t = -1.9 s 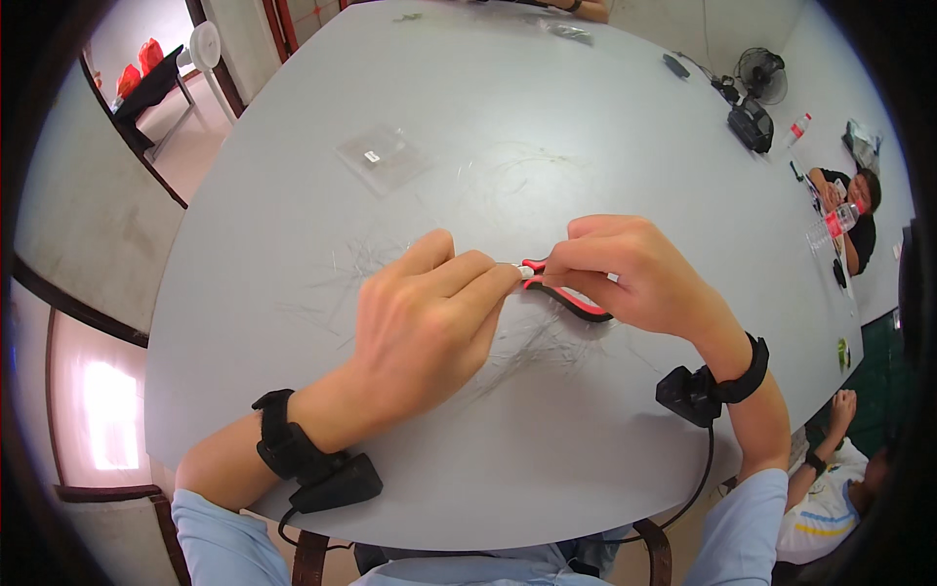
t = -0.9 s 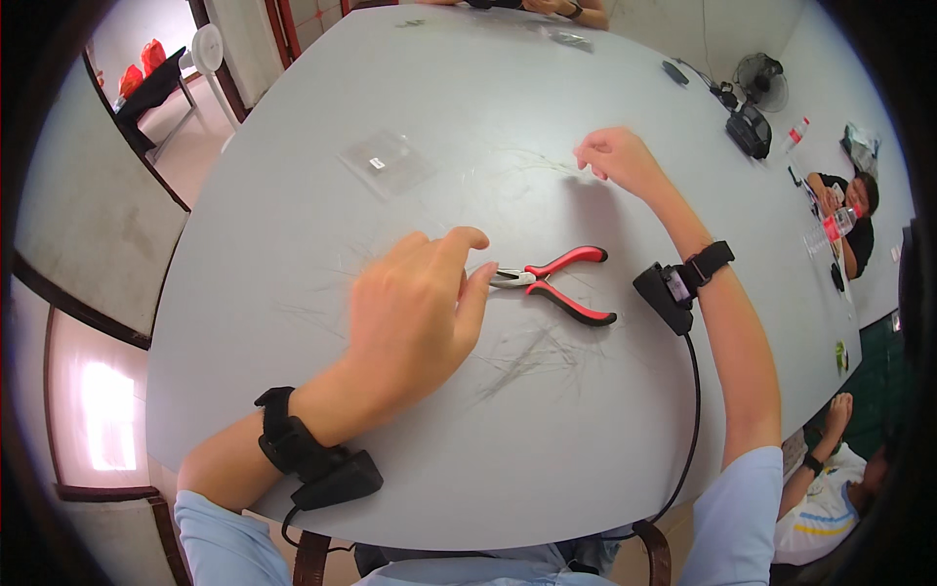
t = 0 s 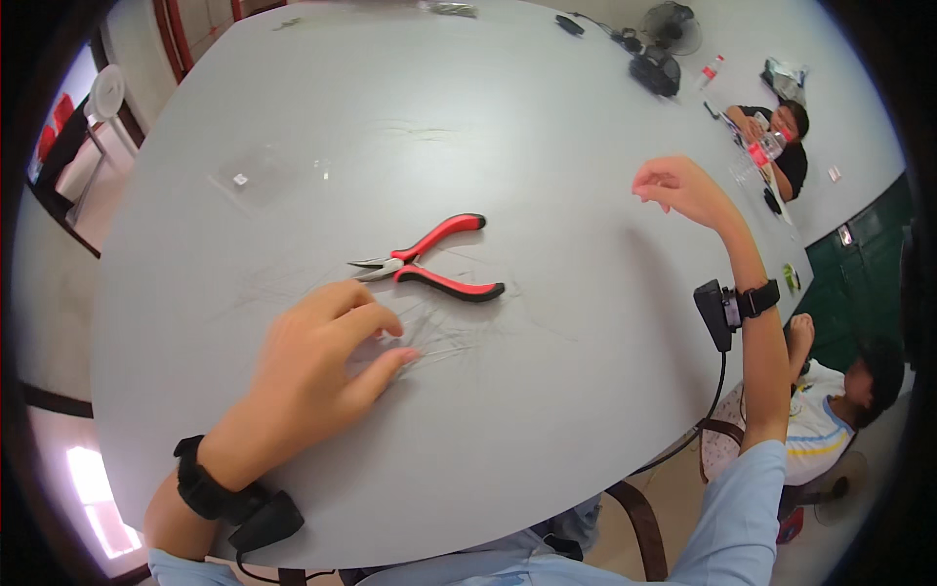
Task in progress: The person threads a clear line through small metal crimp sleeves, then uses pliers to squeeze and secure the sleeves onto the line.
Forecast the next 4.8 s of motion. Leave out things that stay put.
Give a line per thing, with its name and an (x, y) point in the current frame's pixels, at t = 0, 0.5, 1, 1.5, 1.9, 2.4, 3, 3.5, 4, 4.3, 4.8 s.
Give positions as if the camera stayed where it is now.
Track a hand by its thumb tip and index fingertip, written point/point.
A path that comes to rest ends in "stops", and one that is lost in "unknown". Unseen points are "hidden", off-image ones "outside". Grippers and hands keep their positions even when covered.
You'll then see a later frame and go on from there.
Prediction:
long clear fishing line: hidden hidden hidden hidden (610, 189) (620, 228) (609, 226) (609, 226) (603, 297) (479, 354) (391, 300)
left hand: (405, 358)/(390, 338) (400, 354)/(387, 342) (395, 350)/(387, 342) (389, 349)/(382, 343) (398, 353)/(390, 346) (392, 351)/(385, 345) (400, 350)/(392, 343) (399, 346)/(390, 339) (402, 344)/(404, 323) (437, 369)/(453, 326) (380, 273)/(389, 290)
right hand: (640, 194)/(640, 193) (714, 242)/(740, 237) (634, 218)/(653, 211) (697, 198)/(713, 197) (660, 183)/(668, 174) (635, 219)/(646, 207) (658, 255)/(661, 223) (633, 365)/(627, 342) (605, 369)/(600, 376) (506, 355)/(503, 355) (395, 313)/(388, 334)

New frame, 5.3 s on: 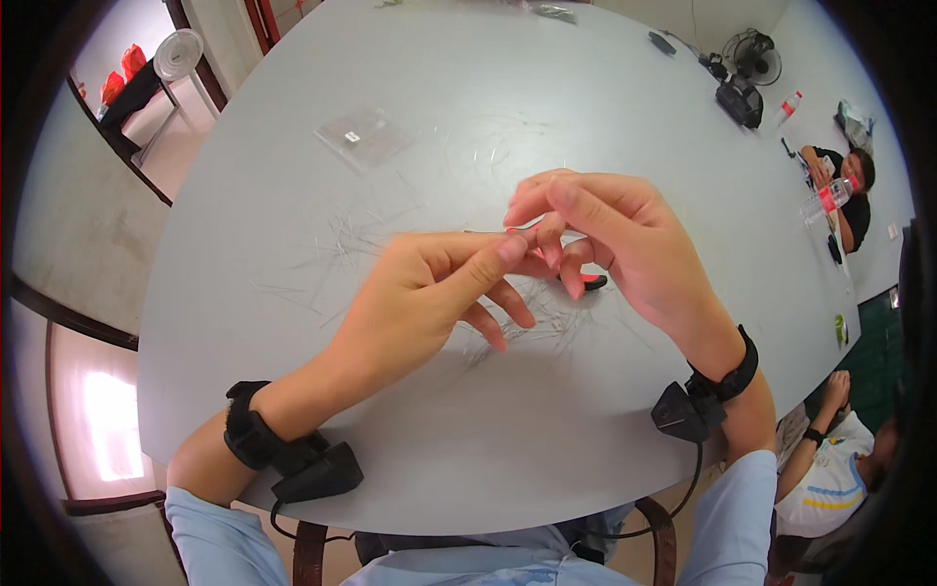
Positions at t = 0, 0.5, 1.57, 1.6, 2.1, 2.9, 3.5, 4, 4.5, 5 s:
long clear fishing line: (530, 223) (559, 178) (574, 188) (567, 192) (530, 250) (516, 239) (504, 248) (505, 253) (503, 240) (508, 246)
left hand: (520, 235)/(549, 257) (495, 209)/(482, 282) (488, 247)/(515, 228) (487, 250)/(516, 230) (479, 268)/(508, 247) (500, 233)/(517, 229) (484, 224)/(503, 236) (484, 229)/(507, 238) (472, 212)/(499, 220) (481, 233)/(506, 242)
right hand: (558, 180)/(520, 227) (624, 120)/(623, 152) (647, 126)/(619, 138) (636, 130)/(604, 144) (549, 242)/(527, 268) (536, 245)/(513, 264) (525, 270)/(509, 280) (528, 280)/(518, 289) (524, 255)/(506, 271) (519, 271)/(508, 268)

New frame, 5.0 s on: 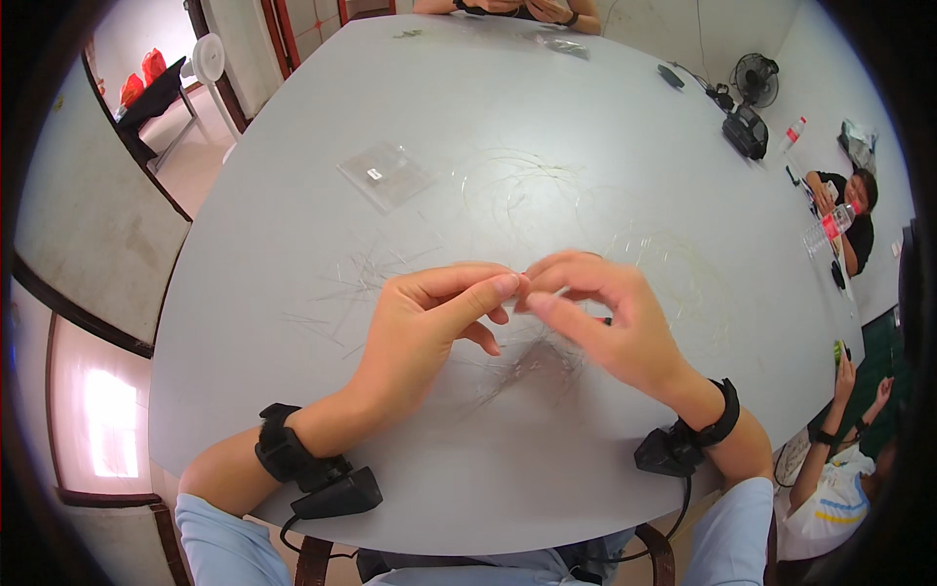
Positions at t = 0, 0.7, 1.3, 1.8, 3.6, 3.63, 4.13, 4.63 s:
long clear fishing line: (524, 292) (530, 301) (521, 291) (513, 294) (534, 288) (534, 288) (551, 273) (558, 265)
left hand: (500, 279)/(522, 287) (521, 317)/(536, 310) (510, 291)/(521, 296) (501, 279)/(515, 286) (519, 307)/(529, 302) stops
right hand: (533, 314)/(522, 310) (544, 292)/(523, 296) (529, 298)/(516, 285) (527, 310)/(519, 313) (550, 282)/(539, 286) (551, 280)/(539, 285) (584, 243)/(563, 248) (603, 219)/(566, 221)

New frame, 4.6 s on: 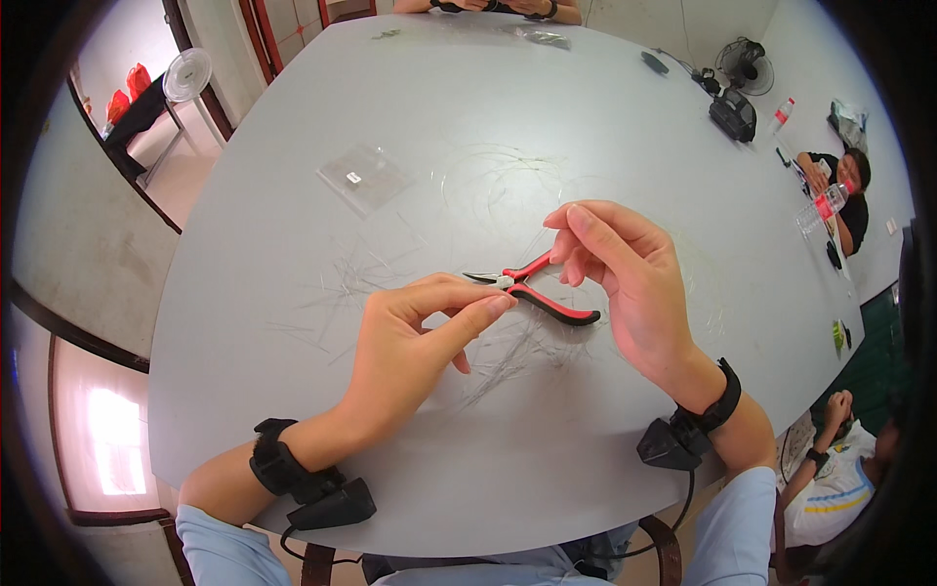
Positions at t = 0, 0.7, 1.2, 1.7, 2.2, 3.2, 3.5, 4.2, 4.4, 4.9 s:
long clear fishing line: (539, 261) (537, 266) (530, 285) (525, 279) (519, 289) (519, 294) (521, 294) (514, 299) (512, 296) (536, 277)
right hand: (582, 212)/(546, 216) (562, 231)/(532, 246) (544, 264)/(518, 260) (542, 257)/(519, 248) (530, 273)/(508, 275) (527, 277)/(504, 276) (531, 271)/(502, 283) (523, 285)/(503, 284) (522, 286)/(511, 287) (556, 249)/(546, 256)

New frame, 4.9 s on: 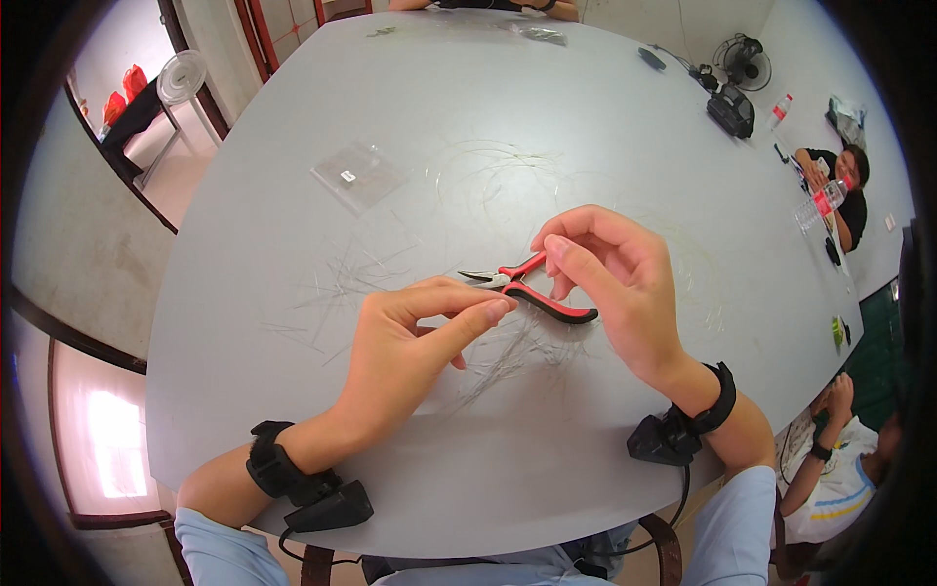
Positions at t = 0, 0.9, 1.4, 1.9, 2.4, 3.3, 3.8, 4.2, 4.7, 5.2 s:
long clear fishing line: (531, 274) (536, 272) (530, 272) (530, 270) (512, 299) (563, 229) (561, 252) (562, 257) (493, 297) (494, 309)
right hand: (551, 245)/(541, 252) (563, 241)/(550, 252) (549, 244)/(546, 249) (551, 240)/(545, 248) (515, 282)/(485, 290) (641, 162)/(646, 183) (650, 194)/(649, 214) (646, 205)/(646, 223) (622, 228)/(604, 193) (516, 309)/(509, 309)

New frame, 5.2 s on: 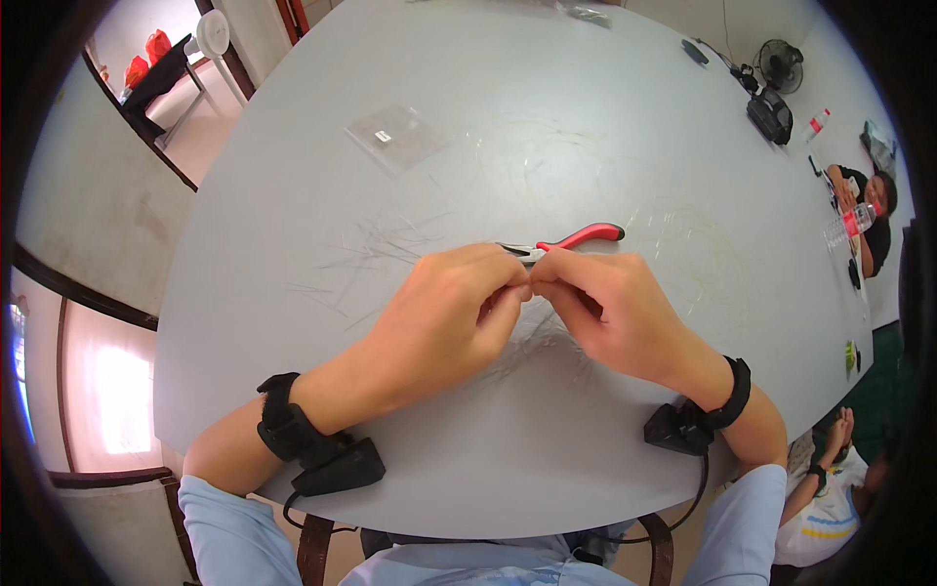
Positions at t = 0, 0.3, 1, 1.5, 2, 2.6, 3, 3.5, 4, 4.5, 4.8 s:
long clear fishing line: (530, 286) (534, 297) (565, 284) (562, 281) (565, 276) (564, 279) (565, 278) (572, 273) (569, 296) (558, 306) (556, 306)
small metal crimp sleeve: hidden hidden hidden hidden hidden (565, 379) (536, 285) (557, 320) (551, 292) (546, 300) (543, 300)
left hand: (507, 288)/(522, 286) (511, 295)/(524, 294) (509, 350)/(527, 343) (503, 355)/(518, 349) (513, 354)/(522, 343) (536, 372)/(546, 365) (526, 282)/(530, 286) (538, 322)/(541, 321) (532, 283)/(539, 293) (531, 292)/(537, 305) (529, 290)/(535, 304)
right hand: (553, 288)/(546, 288) (555, 295)/(545, 297) (584, 284)/(577, 291) (580, 281)/(575, 290) (579, 278)/(573, 288) (577, 279)/(572, 288) (581, 280)/(571, 285) (591, 272)/(580, 281) (585, 299)/(582, 306) (578, 307)/(577, 313) (578, 307)/(574, 317)

